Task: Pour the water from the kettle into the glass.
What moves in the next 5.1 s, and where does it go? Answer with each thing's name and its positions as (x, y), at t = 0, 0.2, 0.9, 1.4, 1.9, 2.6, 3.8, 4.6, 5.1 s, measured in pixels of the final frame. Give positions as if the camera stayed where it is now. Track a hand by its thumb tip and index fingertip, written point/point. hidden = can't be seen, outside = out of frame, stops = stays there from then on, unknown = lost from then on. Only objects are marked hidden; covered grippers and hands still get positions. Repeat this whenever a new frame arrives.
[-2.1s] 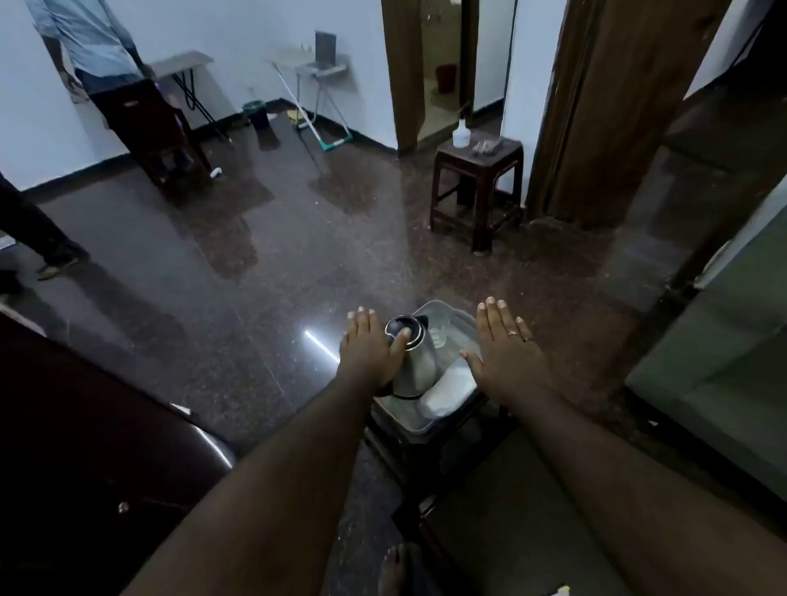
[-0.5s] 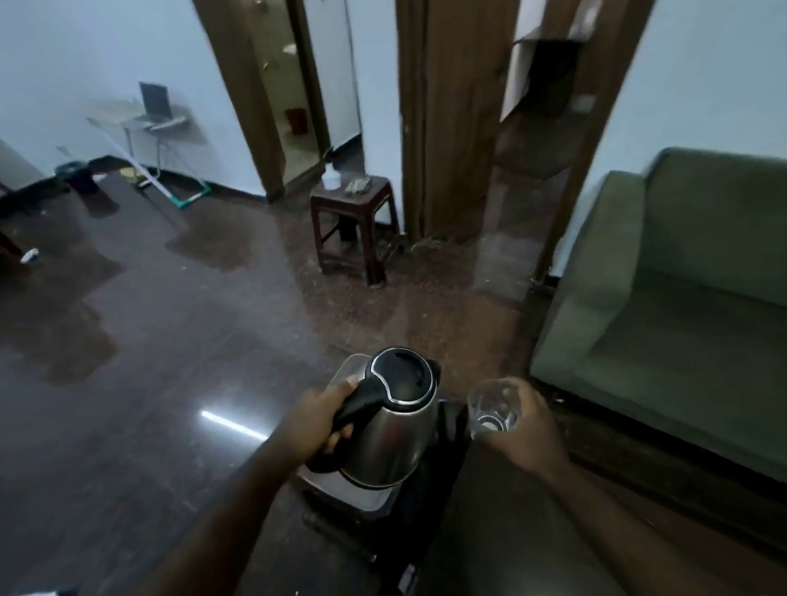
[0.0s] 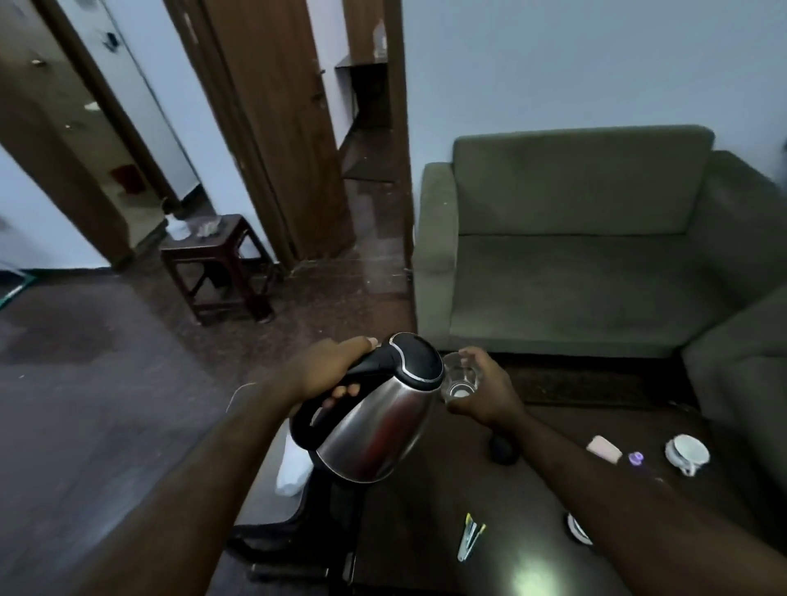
steel electric kettle: (375, 412) (400, 416) (420, 410) (408, 395) (399, 381) (397, 371) (394, 370) (402, 399) (417, 393)
clear drinking glass: (459, 377) (482, 386) (506, 394) (502, 396) (500, 388) (501, 386) (499, 388) (496, 388) (486, 387)
left hand: (376, 339)/(366, 383) (423, 339)/(405, 386) (465, 338)/(429, 380) (454, 317)/(422, 358) (453, 299)/(415, 341) (457, 289)/(416, 328) (457, 288)/(415, 324) (437, 322)/(419, 366) (402, 339)/(400, 384)
right hand: (446, 410)/(455, 359) (466, 419)/(472, 365) (485, 421)/(498, 372) (490, 424)/(504, 380) (482, 415)/(498, 370) (487, 414)/(503, 370) (484, 416)/(502, 371) (476, 406)/(491, 372) (470, 416)/(490, 370)

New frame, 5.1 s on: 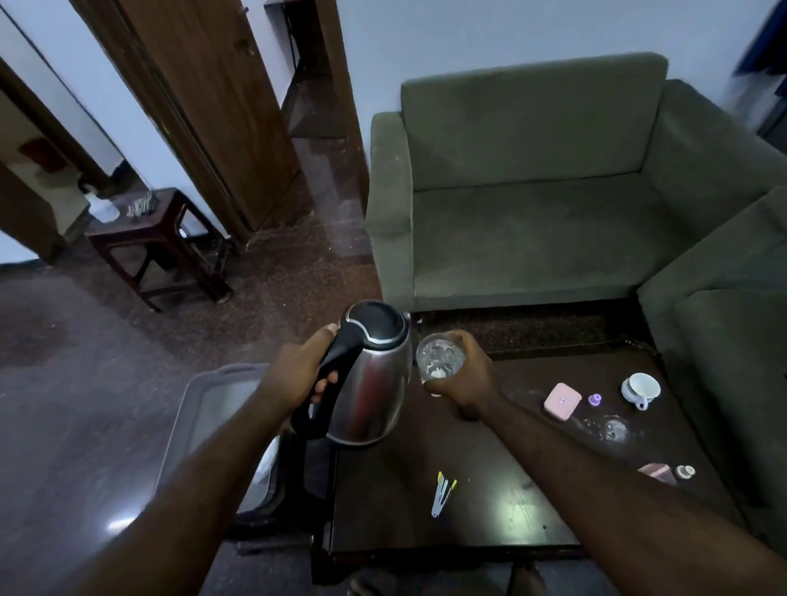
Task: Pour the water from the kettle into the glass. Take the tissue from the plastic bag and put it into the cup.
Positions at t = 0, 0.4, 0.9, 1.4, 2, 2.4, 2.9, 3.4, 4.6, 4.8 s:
steel electric kettle: (365, 375) (368, 364) (371, 385) (371, 391) stops
clear drinking glass: (439, 359) (426, 372) (419, 398) (423, 400) stops
clear zip bag with blue seal: (267, 461) (267, 461) (267, 461) (267, 461) (267, 461) (267, 461) (267, 461) (265, 433) (409, 275) (450, 272)
white tissue: (266, 463) (266, 463) (266, 463) (266, 463) (266, 463) (266, 463) (266, 463) (260, 439) (397, 272) (433, 271)
left hand: (336, 323)/(339, 373) (340, 368)/(362, 395) (354, 395)/(375, 414) (356, 406)/(376, 421) (356, 405)/(376, 422) (353, 420)/(354, 426) (260, 467)/(221, 444) (252, 462)/(244, 454) (371, 281)/(369, 265) (405, 278)/(403, 265)
right hand: (424, 391)/(442, 340) (414, 396)/(427, 357) (409, 411)/(421, 386) (413, 418)/(424, 389) (414, 419)/(431, 387) (398, 411)/(437, 385) (269, 440)/(242, 406) (264, 432)/(271, 409) (461, 271)/(470, 258) (505, 264)/(520, 253)

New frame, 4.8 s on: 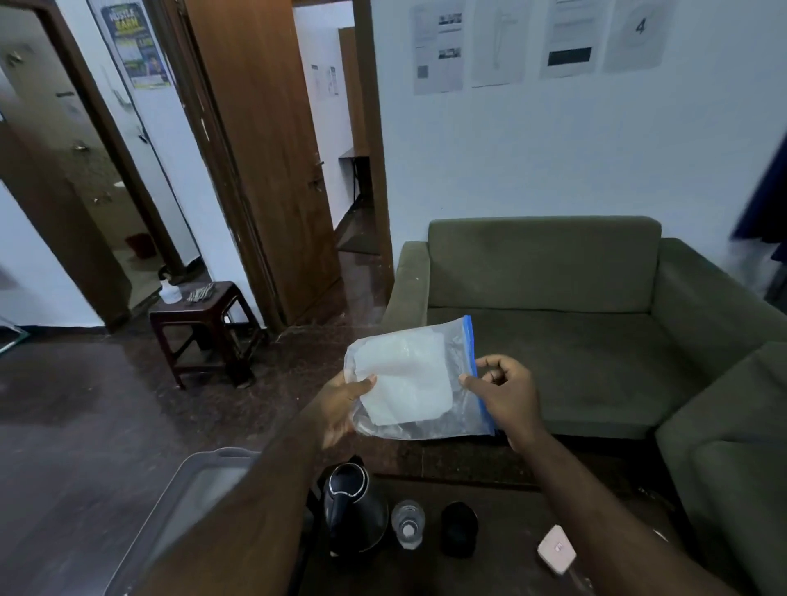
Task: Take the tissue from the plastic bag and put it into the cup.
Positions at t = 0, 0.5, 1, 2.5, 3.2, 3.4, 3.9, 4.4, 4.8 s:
clear zip bag with blue seal: (416, 379) (423, 378) (411, 389) outside stops
white tissue: (403, 376) (414, 369) (401, 381) outside (425, 585) (427, 583) (432, 575) (433, 578) (441, 567)
left hand: (379, 379)/(381, 369) (390, 367)/(392, 354) (375, 377)/(385, 367) outside/(367, 591) (417, 571)/(417, 558) (413, 575)/(407, 541) (416, 595)/(419, 554) outside/(428, 567) (431, 588)/(431, 575)
right hand: (462, 378)/(476, 370) (490, 365)/(479, 364) (434, 370)/(444, 388) outside (445, 567)/(445, 559) (452, 573)/(460, 542) outside/(443, 557) (437, 582)/(448, 576) (450, 560)/(452, 549)

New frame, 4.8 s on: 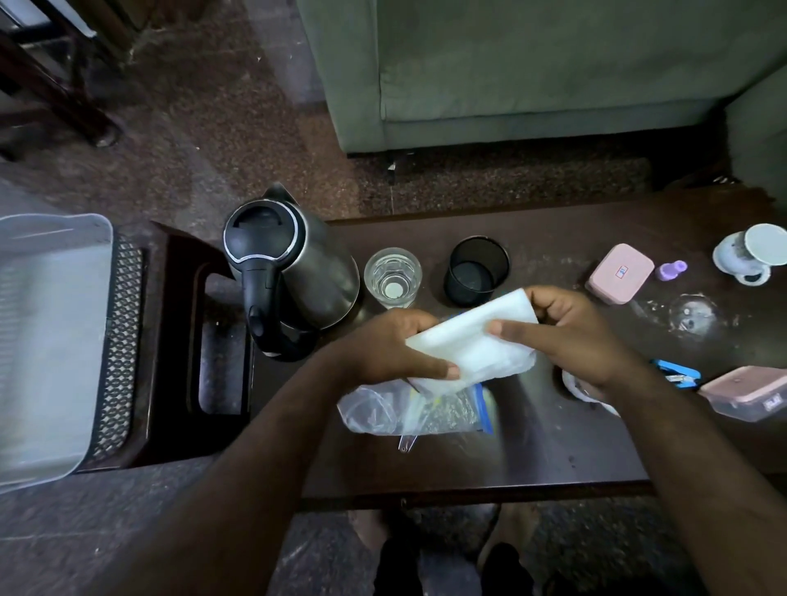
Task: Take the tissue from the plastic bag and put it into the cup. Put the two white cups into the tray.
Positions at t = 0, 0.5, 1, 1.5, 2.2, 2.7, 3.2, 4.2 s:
white tissue: (473, 343) (524, 250) (485, 255) stops
white cup: (584, 388) (584, 388) (584, 388) (584, 388) (584, 388) (634, 358) (656, 329) outside
white cup: (750, 252) (750, 252) (750, 252) (750, 252) (750, 252) (750, 252) (737, 253) outside
left hand: (457, 375)/(453, 353) (466, 306)/(461, 313) (461, 331)/(459, 343) (571, 313)/(545, 257) (643, 377)/(615, 316) (657, 382)/(642, 348) (672, 351)/(664, 311) outside
right hand: (493, 331)/(491, 310) (545, 246)/(555, 219) (488, 261)/(501, 238) (614, 311)/(671, 248) (761, 362)/outside (758, 306)/(780, 255) (781, 258)/(762, 237) outside

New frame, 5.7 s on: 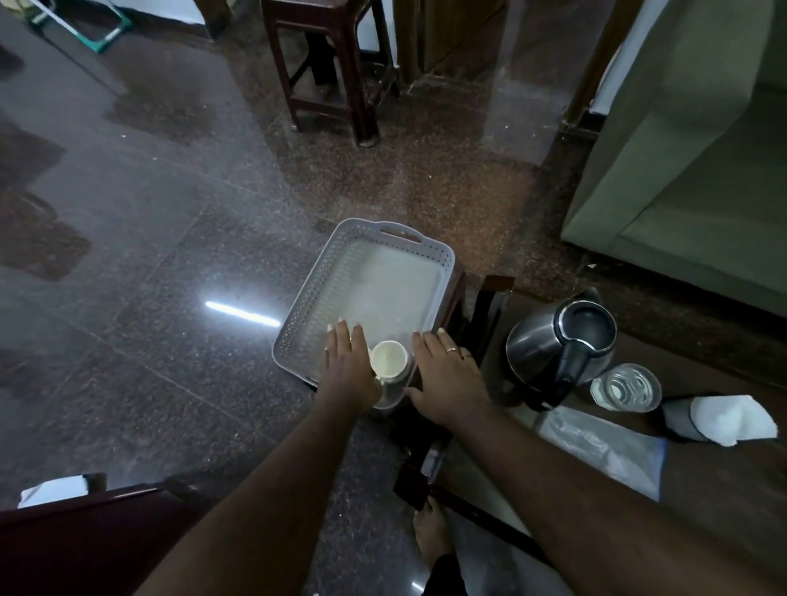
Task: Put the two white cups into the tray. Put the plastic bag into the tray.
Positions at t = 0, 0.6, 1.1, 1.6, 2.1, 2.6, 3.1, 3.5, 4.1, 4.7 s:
clear zip bag with blue seal: (603, 450) (603, 450) (603, 450) (627, 467) outside outside (718, 474) (516, 281) (409, 279) (398, 287)
left hand: (381, 381)/(353, 325) (634, 509)/(631, 436) (597, 496)/(595, 458) (599, 476)/(620, 435) outside outside (646, 471)/(651, 485) (447, 268)/(451, 262) (373, 307)/(362, 301) (411, 319)/(409, 309)
right hand: (405, 388)/(418, 327) (681, 505)/(722, 446) (650, 500)/(681, 483) (662, 492)/(661, 492) outside outside outside (614, 287)/(620, 259) (445, 263)/(446, 257) (413, 290)/(400, 267)

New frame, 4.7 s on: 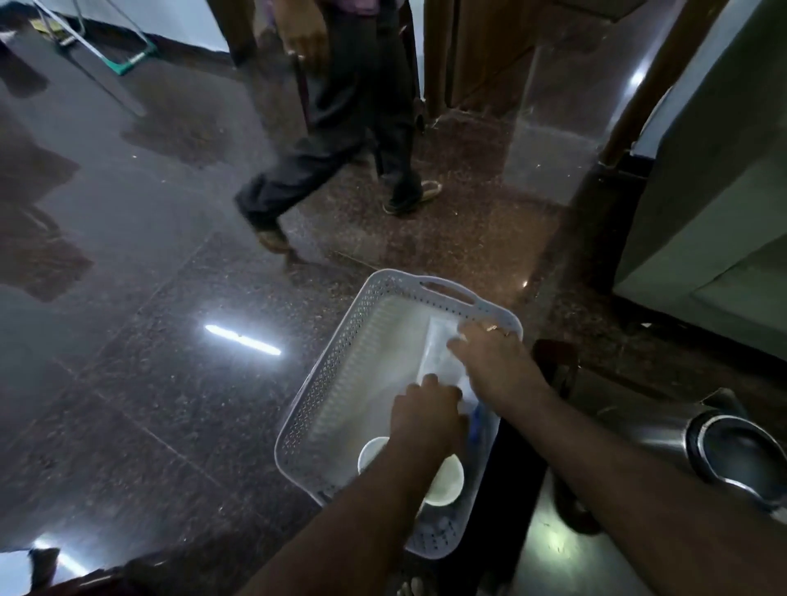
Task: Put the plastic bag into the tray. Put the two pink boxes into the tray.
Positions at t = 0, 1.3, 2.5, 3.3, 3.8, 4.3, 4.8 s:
clear zip bag with blue seal: (445, 362) (471, 374) stops
pink box: outside outside outside outside outside (604, 292) (367, 401)
clear box with pink lid: outside outside outside outside outside (754, 306) (434, 347)
left hand: (466, 413)/(460, 395) outside outside outside outside (633, 368)/(607, 254) (359, 449)/(371, 374)

